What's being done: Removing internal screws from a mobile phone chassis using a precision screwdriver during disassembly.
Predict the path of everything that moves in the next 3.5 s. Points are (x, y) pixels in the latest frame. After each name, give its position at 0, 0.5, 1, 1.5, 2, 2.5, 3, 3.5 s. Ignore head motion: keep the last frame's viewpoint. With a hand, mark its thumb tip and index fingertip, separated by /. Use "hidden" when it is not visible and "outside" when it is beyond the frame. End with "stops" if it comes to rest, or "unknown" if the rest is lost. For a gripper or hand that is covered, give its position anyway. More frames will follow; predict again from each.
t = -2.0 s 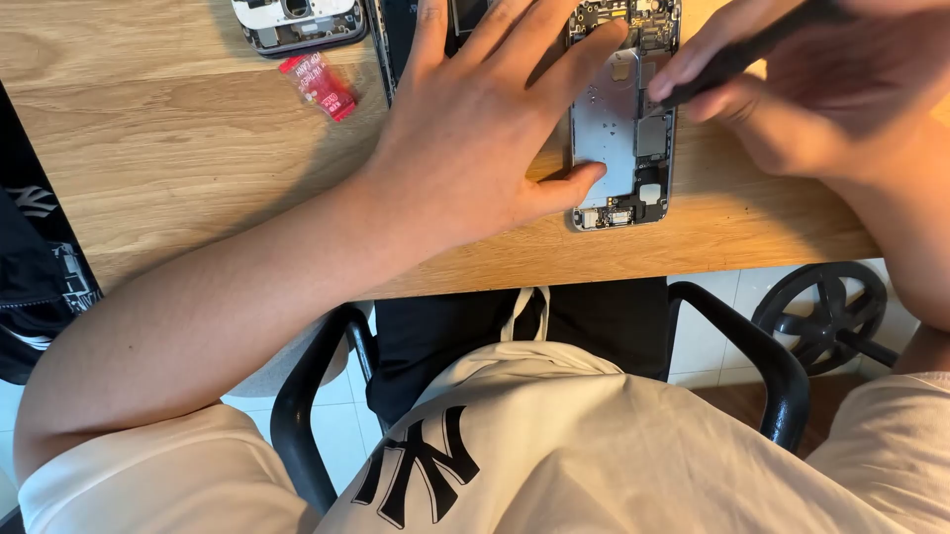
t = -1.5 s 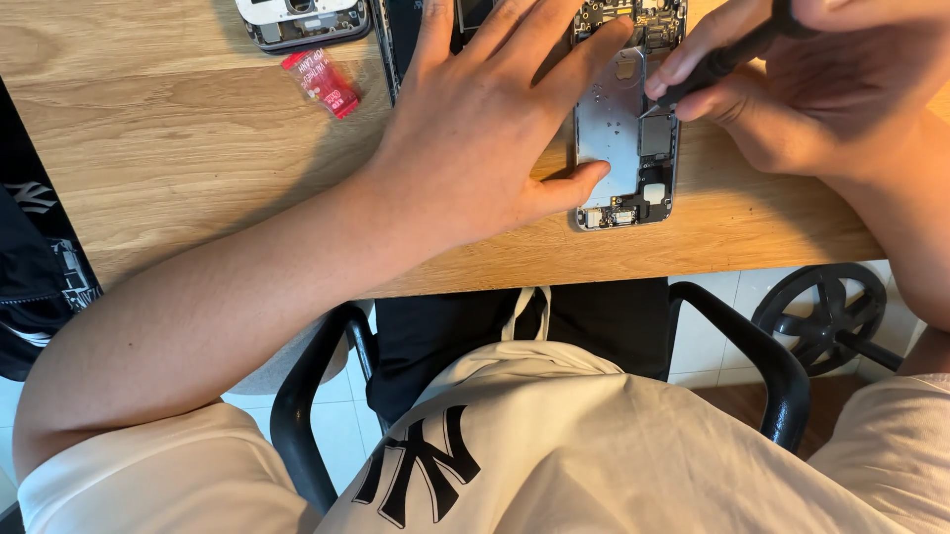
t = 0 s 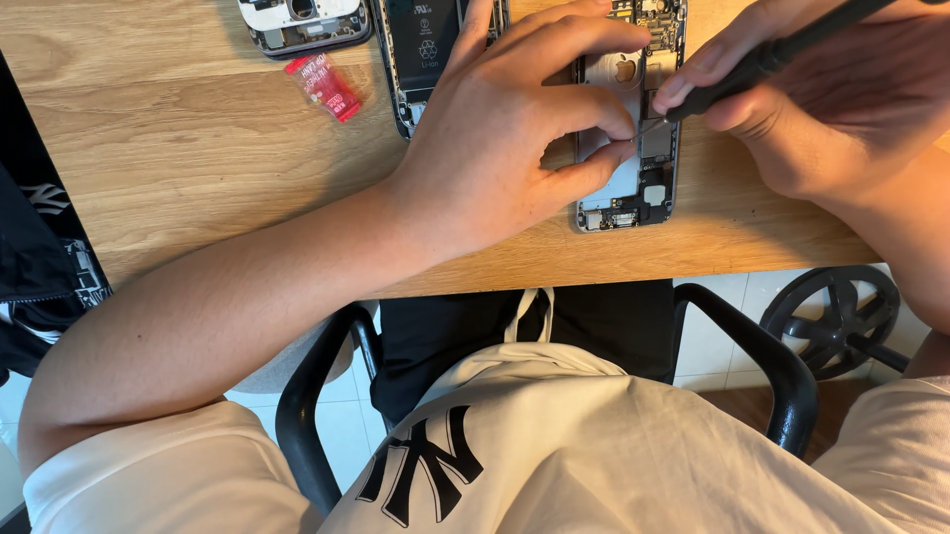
black precision screwdriver: (766, 58) (766, 58) (764, 67) (764, 70) (770, 68) (789, 23) (779, 21) (781, 58)
left hand: (627, 143)/(627, 138) (629, 143)/(628, 134) (630, 141)/(632, 136) (628, 142)/(635, 135) (630, 250)/(650, 55) (600, 217)/(622, 27) (601, 214)/(619, 16) (604, 215)/(624, 10)
right hand: (703, 93)/(693, 89) (706, 99)/(695, 79) (701, 105)/(693, 88) (696, 103)/(700, 87) (703, 103)/(699, 92) (725, 51)/(730, 42) (711, 57)/(739, 39) (729, 78)/(728, 70)

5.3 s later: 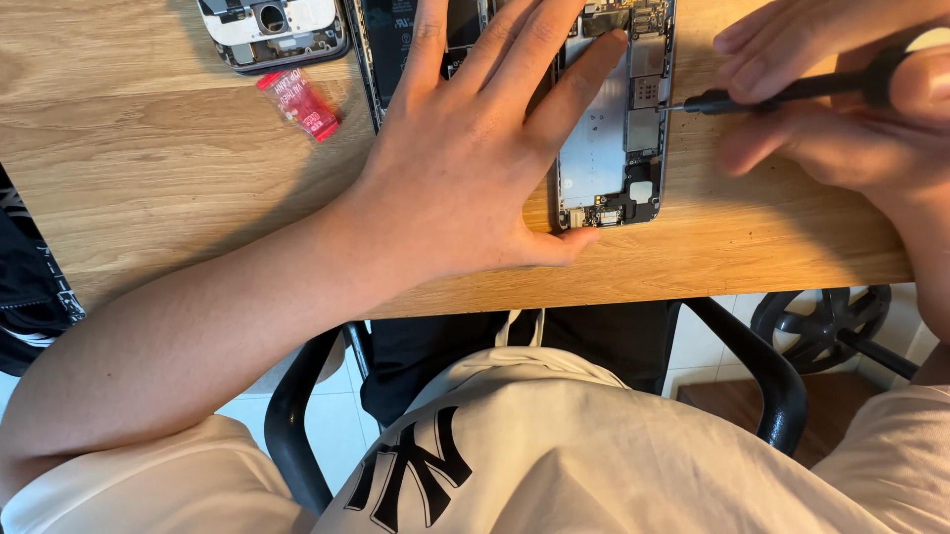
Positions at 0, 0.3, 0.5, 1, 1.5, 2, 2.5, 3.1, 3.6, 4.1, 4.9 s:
black precision screwdriver: (787, 92) (790, 93) (789, 95) (788, 86) (755, 84) (711, 60) (720, 61) (750, 70) (754, 73) (755, 82) (791, 73)
left hand: (594, 235)/(614, 27) (593, 236)/(613, 28) (593, 235)/(616, 28) (592, 241)/(616, 33) (593, 247)/(616, 32) (587, 233)/(610, 37) (617, 208)/(623, 86) (613, 146)/(609, 148) (611, 150)/(620, 148) (611, 158)/(624, 142) (597, 160)/(624, 125)
right hand: (740, 157)/(757, 140) (784, 87)/(769, 108) (746, 81)/(748, 117) (817, 95)/(856, 76) (714, 95)/(814, 70) (662, 60)/(668, 103) (681, 69)/(678, 83) (718, 95)/(706, 78) (708, 98)/(694, 102) (701, 112)/(697, 99) (709, 80)/(728, 88)

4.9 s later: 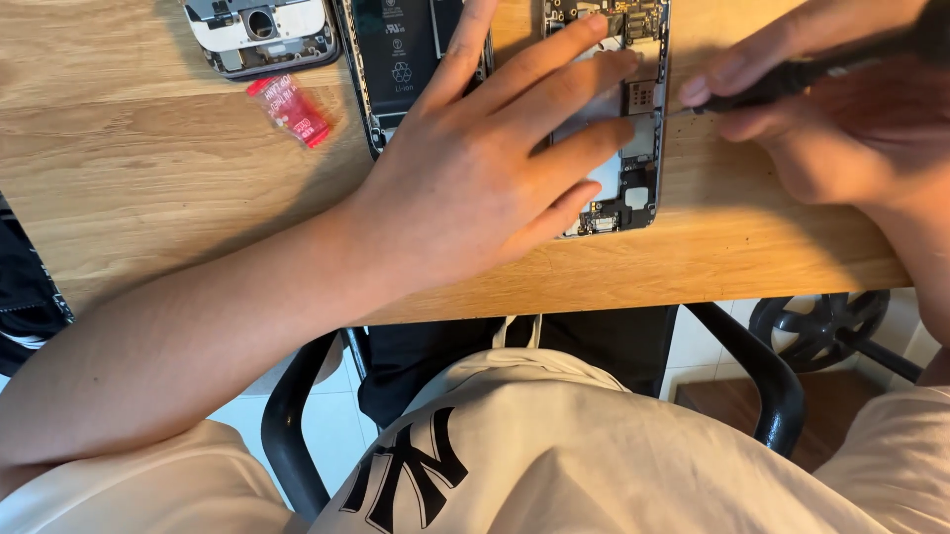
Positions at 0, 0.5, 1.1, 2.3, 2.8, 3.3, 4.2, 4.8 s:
black precision screwdriver: (790, 79) (789, 101) (761, 124) (770, 176) (756, 165) (738, 187) (698, 84) (743, 62)
left hand: (594, 166)/(620, 132) (600, 176)/(624, 172) (596, 185)/(617, 176) (600, 227)/(633, 136) (594, 265)/(635, 39) (576, 262)/(605, 17) (575, 245)/(608, 28) (620, 173)/(616, 174)
right hand: (707, 85)/(726, 93) (706, 153)/(693, 127) (681, 160)/(679, 136) (831, 211)/(707, 153) (811, 207)/(719, 147) (782, 230)/(722, 211) (625, 81)/(638, 131) (786, 47)/(747, 31)

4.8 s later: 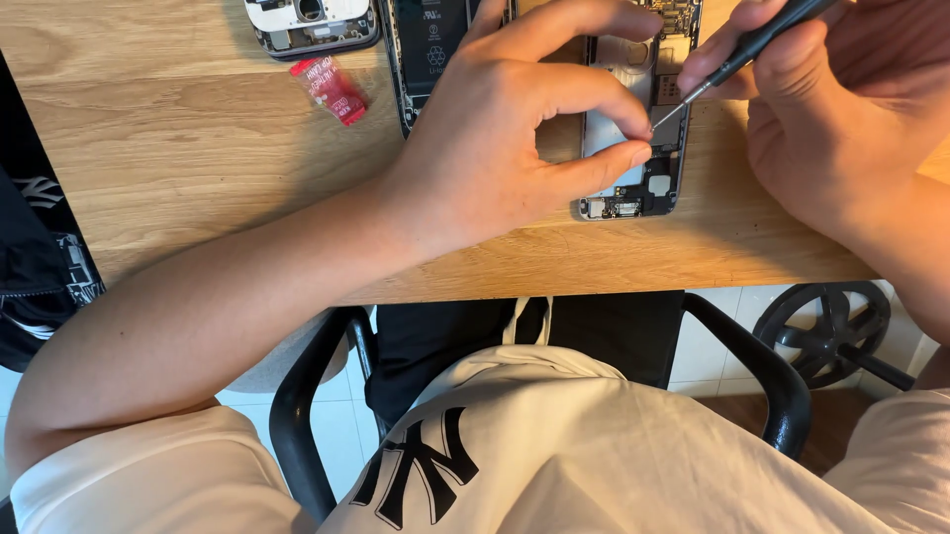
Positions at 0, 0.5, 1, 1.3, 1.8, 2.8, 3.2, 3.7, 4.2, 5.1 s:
black precision screwdriver: (754, 46) (767, 53) (768, 56) (778, 65) (708, 196) (700, 226) (703, 233) (696, 226) (688, 235) (705, 240)
left hand: (641, 145)/(639, 143) (641, 136)/(638, 135) (639, 139)/(637, 139) (628, 156)/(650, 128) (620, 160)/(629, 96) (592, 168)/(604, 114) (586, 161)/(608, 108) stops
right hand: (794, 28)/(757, 21) (777, 64)/(749, 48) (759, 81)/(736, 62) (754, 94)/(735, 70) (757, 206)/(648, 179) (757, 256)/(660, 218) (765, 269)/(669, 216) (761, 252)/(677, 199) (748, 283)/(664, 208) (756, 284)/(689, 272)

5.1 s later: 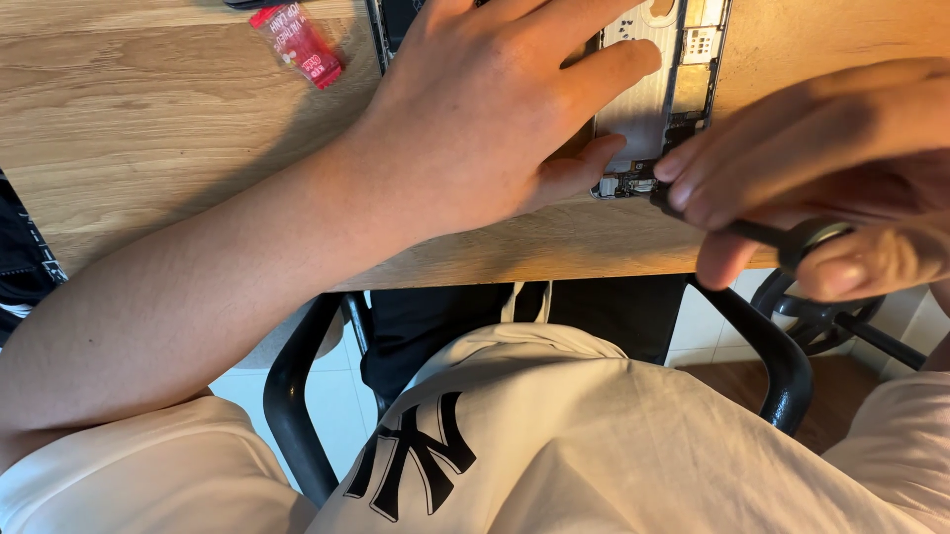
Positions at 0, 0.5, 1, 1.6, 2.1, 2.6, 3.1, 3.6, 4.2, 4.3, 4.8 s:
black precision screwdriver: (739, 227) (736, 249) (724, 176) outside outside outside outside outside outside outside (829, 4)
left hand: (598, 124)/(628, 64) (603, 136)/(625, 64) (634, 142)/outside (621, 134)/outside (638, 76)/(635, 74) (640, 72)/(644, 73) (638, 73)/(640, 78) (642, 75)/(645, 83) (642, 77)/(650, 78) (642, 79)/(653, 78) (637, 119)/(664, 39)
right hand: (805, 285)/(714, 261) (797, 315)/(679, 245) (792, 175)/(660, 179) outside/(703, 8) outside outside (797, 2)/outside (785, 5)/outside (766, 30)/(756, 13) (766, 32)/(751, 14) (761, 38)/(748, 34)

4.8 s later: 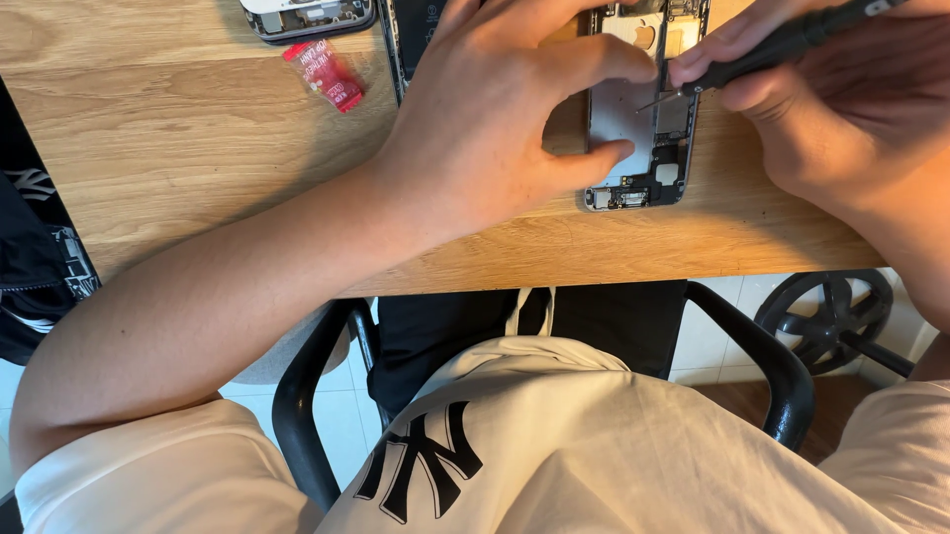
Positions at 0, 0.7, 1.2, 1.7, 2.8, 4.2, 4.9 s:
black precision screwdriver: (781, 46) (753, 192) (729, 193) (725, 239) (725, 224) (734, 261) (745, 40)
left hand: (626, 142)/(645, 75) (595, 160)/(624, 87) (591, 162)/(621, 91) (597, 159)/(623, 85) (592, 161)/(624, 83) (602, 161)/(625, 83) (609, 163)/(620, 8)
right hand: (726, 74)/(718, 70) (762, 214)/(685, 195) (778, 214)/(665, 191) (778, 292)/(677, 221) (804, 279)/(716, 208) (778, 323)/(681, 252) (694, 51)/(681, 73)

